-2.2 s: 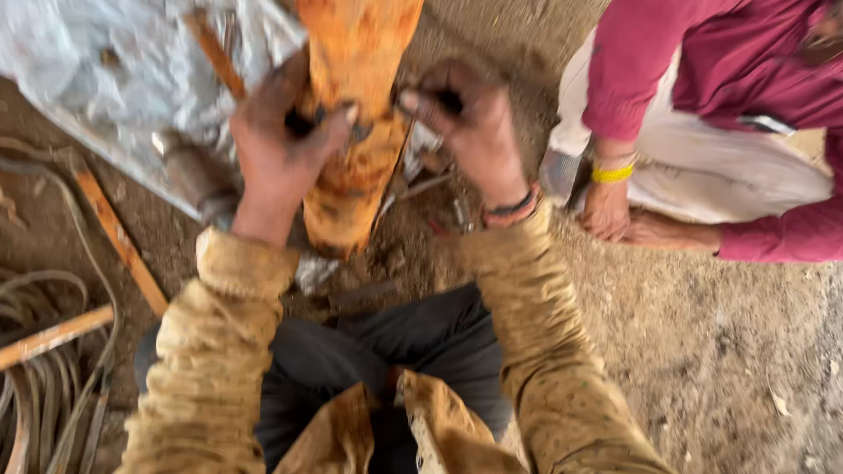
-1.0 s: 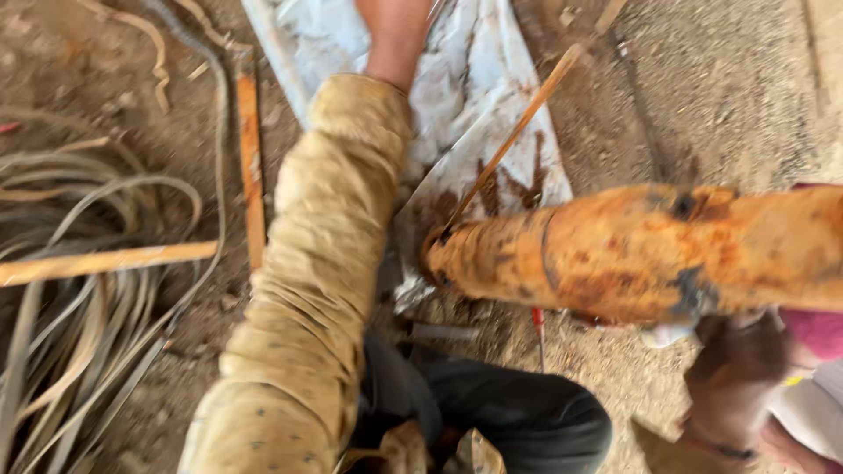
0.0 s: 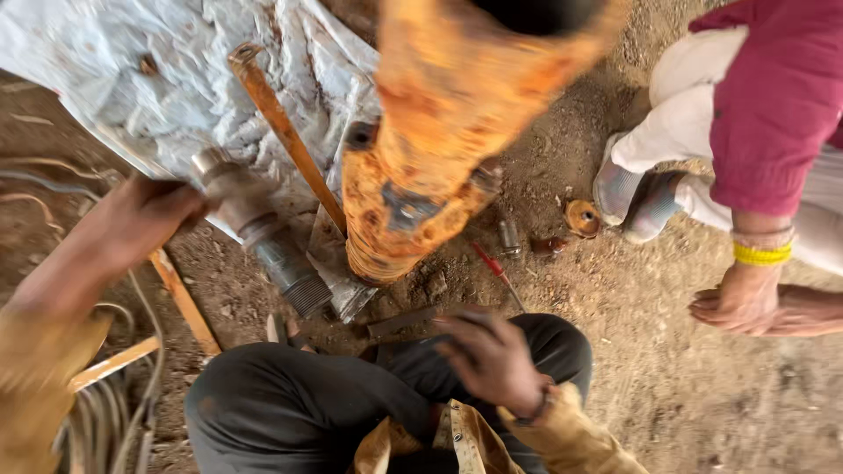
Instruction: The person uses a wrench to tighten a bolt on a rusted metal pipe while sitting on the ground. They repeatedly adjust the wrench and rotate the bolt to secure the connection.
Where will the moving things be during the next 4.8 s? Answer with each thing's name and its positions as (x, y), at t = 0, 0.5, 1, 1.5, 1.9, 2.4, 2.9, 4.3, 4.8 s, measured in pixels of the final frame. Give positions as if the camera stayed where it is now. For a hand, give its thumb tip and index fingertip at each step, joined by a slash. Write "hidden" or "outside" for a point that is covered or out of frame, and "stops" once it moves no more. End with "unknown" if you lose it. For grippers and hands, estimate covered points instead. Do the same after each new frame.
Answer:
steel combination wrench: hidden (479, 352) (709, 167) (507, 70) (474, 54) (447, 64) (451, 273) (442, 71) (514, 259)
small metal bolt: (489, 171) (489, 171) (458, 151) (439, 139) (429, 138) (416, 142) (478, 158) (422, 142) (502, 170)
left hand: (207, 197)/(200, 222) (457, 369)/(425, 368) (492, 249)/(440, 231) (500, 250)/(445, 214) (507, 259)/(450, 221) (496, 260)/(433, 242) (413, 230)/(397, 235) (460, 251)/(421, 243) (435, 227)/(407, 235)
right hand: (443, 347)/(446, 317) (458, 332)/(475, 311) (837, 157)/(738, 150) (596, 3)/(561, 38) outside/(502, 4) outside/(475, 6) (402, 330)/(428, 307) (453, 5)/(436, 26) (531, 263)/(514, 266)

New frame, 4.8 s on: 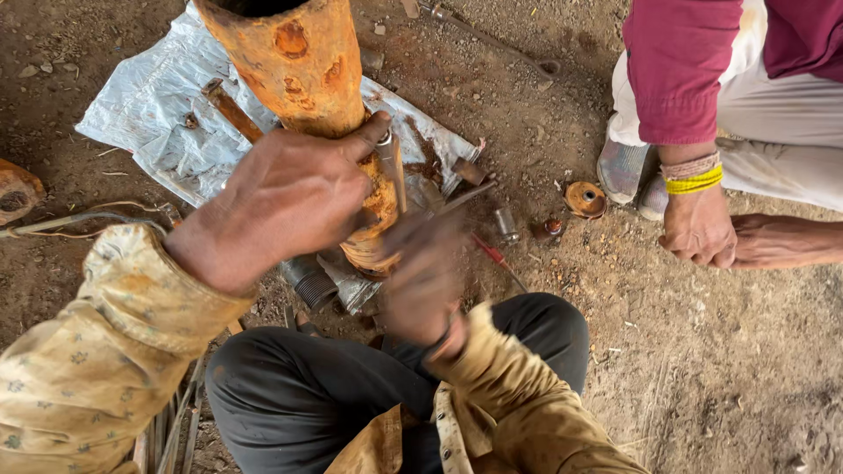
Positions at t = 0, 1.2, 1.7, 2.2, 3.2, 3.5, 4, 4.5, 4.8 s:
steel combination wrench: (400, 204) (486, 130) (423, 176) (361, 221) (490, 155) (432, 60) (381, 68) (422, 178) (369, 210)
small metal bolt: (385, 136) (381, 120) (382, 130) (384, 140) (393, 122) (395, 119) (383, 138) stops
left hand: (354, 194)/(331, 202) (355, 190)/(336, 170) (365, 200)/(347, 183) (335, 182)/(334, 183) (391, 186)/(352, 183) (389, 186)/(352, 183) (387, 200)/(340, 194) (346, 197)/(350, 157) (346, 188)/(327, 189)
right hand: (417, 207)/(402, 210) (538, 132)/(525, 105) unknown

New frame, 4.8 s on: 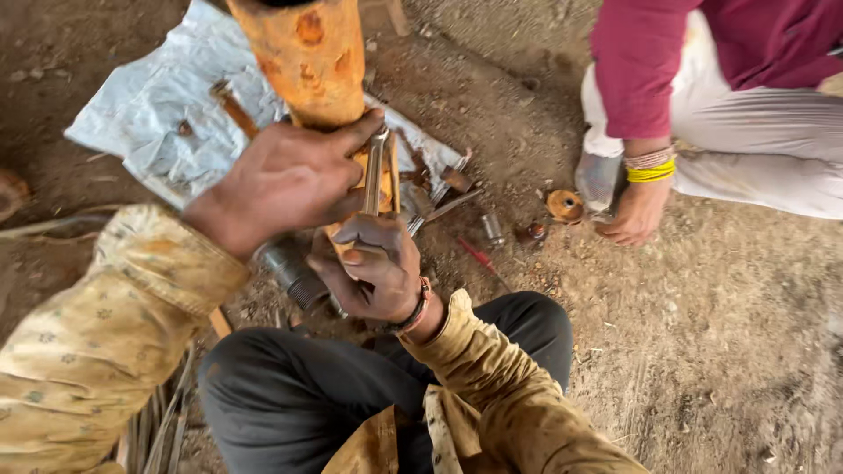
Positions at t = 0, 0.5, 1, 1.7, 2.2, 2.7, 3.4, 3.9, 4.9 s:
steel combination wrench: (371, 198) (389, 199) (399, 183) (377, 209) (394, 205) (476, 118) (375, 76) (392, 81) (362, 209)
left hand: (346, 182)/(328, 183) (349, 184)/(346, 176) (358, 168)/(342, 176) (350, 192)/(344, 184) (354, 191)/(349, 180) (384, 183)/(363, 176) (377, 180)/(347, 179) (377, 176)/(346, 180) (362, 176)/(350, 166)
right hand: (326, 260)/(353, 262) (366, 196)/(370, 191) (386, 183)/(382, 174) (336, 210)/(346, 203) (383, 214)/(372, 194) (479, 107)/(472, 92) (383, 14)/(358, 31) (411, 19)/(387, 30) (331, 265)/(332, 251)

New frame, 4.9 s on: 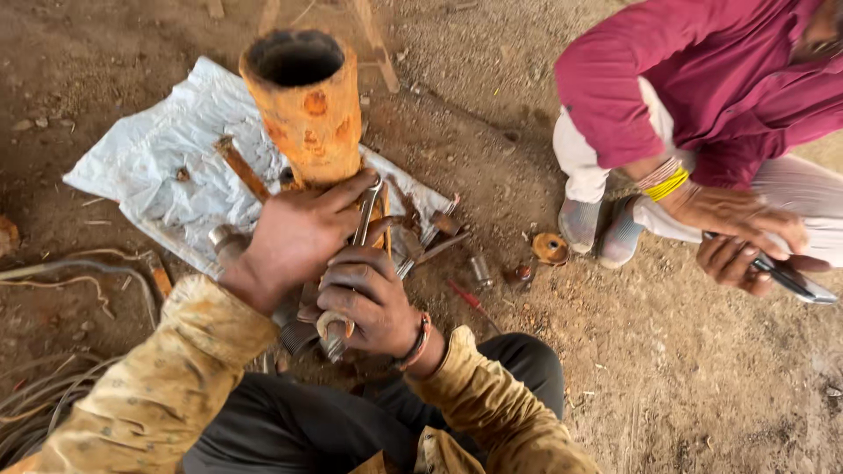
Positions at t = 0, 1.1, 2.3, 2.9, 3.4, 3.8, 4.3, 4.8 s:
steel combination wrench: (354, 257) (377, 129) (367, 254) (431, 148) (403, 138) (413, 217) (353, 248) (427, 142)
left hand: (355, 225)/(344, 216) (384, 229)/(350, 225) (362, 229)/(351, 221) (391, 223)/(353, 228) (388, 226)/(347, 236) (380, 240)/(346, 232) (380, 225)/(355, 224) (385, 217)/(356, 221)
right hand: (323, 311)/(323, 298) (388, 62)/(362, 74) (323, 312)/(343, 304) (492, 112)/(463, 113) (432, 79)/(415, 89) (421, 228)/(411, 227) (295, 315)/(322, 303) (503, 97)/(459, 85)

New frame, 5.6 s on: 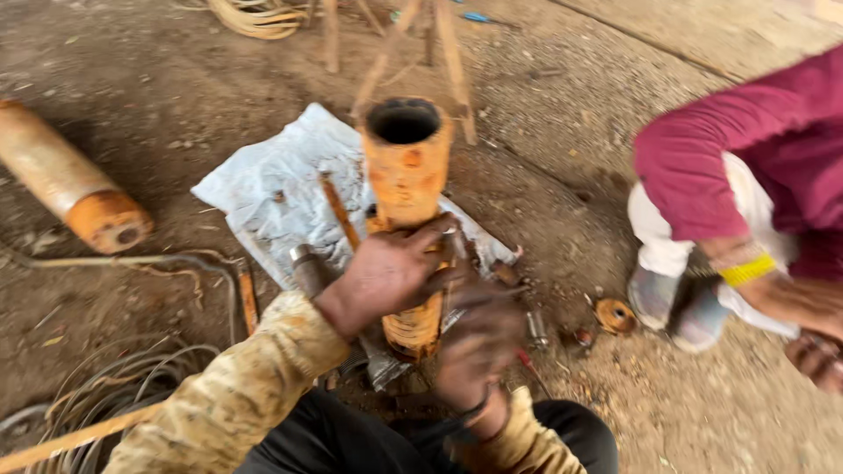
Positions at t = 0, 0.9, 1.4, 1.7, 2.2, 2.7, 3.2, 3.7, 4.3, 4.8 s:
steel combination wrench: (468, 276) (451, 288) (481, 178) (456, 169) (448, 169) (505, 198) (418, 282) (488, 182) (512, 238) (425, 276)
small metal bolt: (450, 228) (444, 223) (441, 222) (439, 224) (433, 228) (439, 229) (439, 218) (438, 223) (442, 228) (445, 218)
left hand: (440, 278)/(431, 262) (427, 261)/(424, 251) (452, 270)/(408, 268) (452, 270)/(412, 269) (450, 268)/(413, 267) (450, 271)/(411, 271) (444, 264)/(416, 259) (453, 261)/(416, 265) (452, 275)/(412, 271) (442, 263)/(426, 259)
right hand: (467, 286)/(478, 274) (436, 358)/(426, 332) (547, 126)/(511, 131) (493, 106)/(468, 115) (482, 105)/(457, 115) (585, 169)/(541, 172) (370, 372)/(379, 350) (568, 139)/(530, 139) (622, 233)/(562, 260) (381, 370)/(375, 349)

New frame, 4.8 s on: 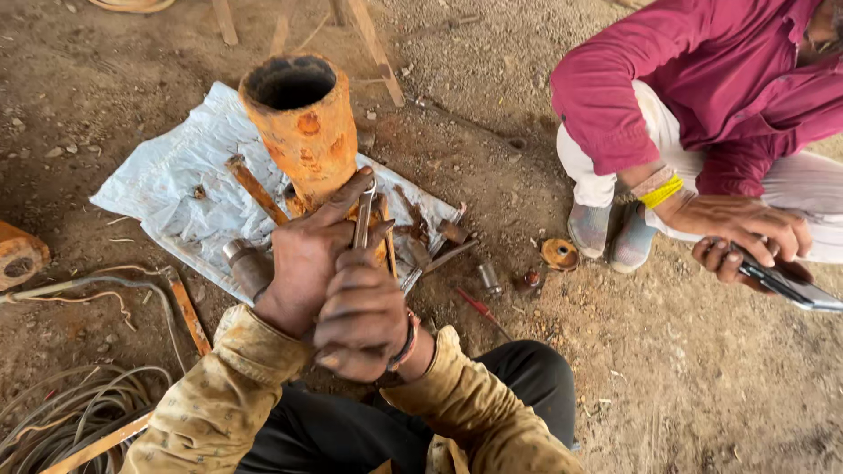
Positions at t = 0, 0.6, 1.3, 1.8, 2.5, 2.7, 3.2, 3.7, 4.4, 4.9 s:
steel combination wrench: (360, 250) (409, 140) (372, 130) (405, 147) (360, 257) (400, 242) (399, 134) (378, 137) (364, 256) (399, 242)
left hand: (380, 233)/(362, 232) (390, 236)/(350, 240) stops
right hand: (329, 355)/(321, 335) (461, 75)/(437, 83) (384, 61)/(373, 70) (452, 73)/(432, 84) (334, 364)/(329, 348) (459, 314)/(427, 294) (425, 71)/(412, 76) (388, 61)/(370, 70) (327, 355)/(331, 345) (463, 309)/(422, 300)

